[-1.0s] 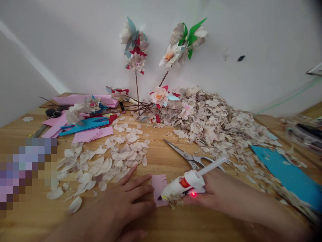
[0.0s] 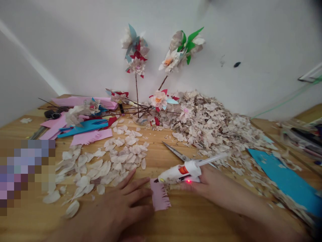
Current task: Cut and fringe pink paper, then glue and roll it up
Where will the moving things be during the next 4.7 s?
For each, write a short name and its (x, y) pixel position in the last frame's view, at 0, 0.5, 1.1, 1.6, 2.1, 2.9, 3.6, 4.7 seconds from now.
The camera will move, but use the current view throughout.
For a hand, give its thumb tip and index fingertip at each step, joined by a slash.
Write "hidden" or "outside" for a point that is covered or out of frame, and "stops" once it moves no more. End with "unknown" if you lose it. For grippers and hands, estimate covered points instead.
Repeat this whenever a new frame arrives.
white hot glue gun: (181, 173) (184, 171) (180, 172) (179, 173) (182, 183) (179, 177) (180, 174) hidden
right hand: (178, 183)/(174, 178) (181, 182)/(177, 178) (175, 181)/(174, 175) (175, 182)/(175, 177) (180, 194)/(181, 190) (178, 187)/(179, 183) (179, 185)/(180, 182) unknown

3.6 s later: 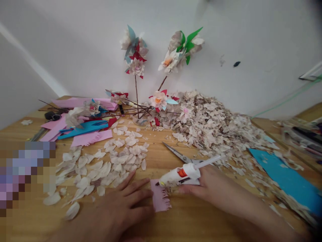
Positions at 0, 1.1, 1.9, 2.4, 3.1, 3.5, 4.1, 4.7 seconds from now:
white hot glue gun: (181, 175) hidden (184, 196) (210, 168) (211, 151) (210, 150) (214, 150) (214, 150)
left hand: outside/(165, 214) (142, 241)/(166, 214) (144, 241)/(168, 214) outside/(166, 213) outside/(167, 215) outside/(169, 215) outside/(167, 211) (138, 209)/(149, 188)

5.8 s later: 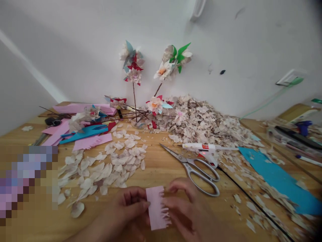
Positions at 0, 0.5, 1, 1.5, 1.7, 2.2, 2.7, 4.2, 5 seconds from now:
small fringed pink paper strip: (157, 208) (157, 208) (158, 206) (158, 208) (158, 209) (157, 208) (157, 202) (158, 198) (158, 204)
left hand: (155, 205)/(157, 204) (154, 204)/(157, 203) (155, 208)/(159, 200) (154, 209)/(160, 201) (154, 210)/(161, 202) (154, 210)/(160, 202) (156, 211)/(162, 201) (158, 208)/(161, 208) (158, 209)/(159, 214)
right hand: (176, 212)/(163, 199) (170, 209)/(161, 215) (172, 205)/(162, 211) (170, 204)/(160, 209) (172, 204)/(161, 210) (164, 218)/(162, 214) (164, 209)/(163, 214) (160, 201)/(163, 203) (170, 203)/(171, 185)

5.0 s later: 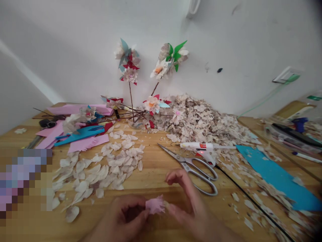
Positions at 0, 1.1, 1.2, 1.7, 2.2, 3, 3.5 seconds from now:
small fringed pink paper strip: (155, 206) (155, 215) (155, 214) (154, 211) (153, 204) (155, 207) (154, 212)
left hand: (154, 212)/(156, 216) (160, 217)/(152, 222) (159, 212)/(151, 220) (156, 204)/(149, 217) (155, 199)/(150, 208) (158, 202)/(151, 207) (152, 204)/(149, 214)
right hand: (167, 204)/(168, 186) (152, 205)/(155, 208) (152, 202)/(155, 206) (153, 198)/(157, 203) (153, 192)/(154, 195) (155, 189)/(158, 195) (155, 192)/(156, 197)

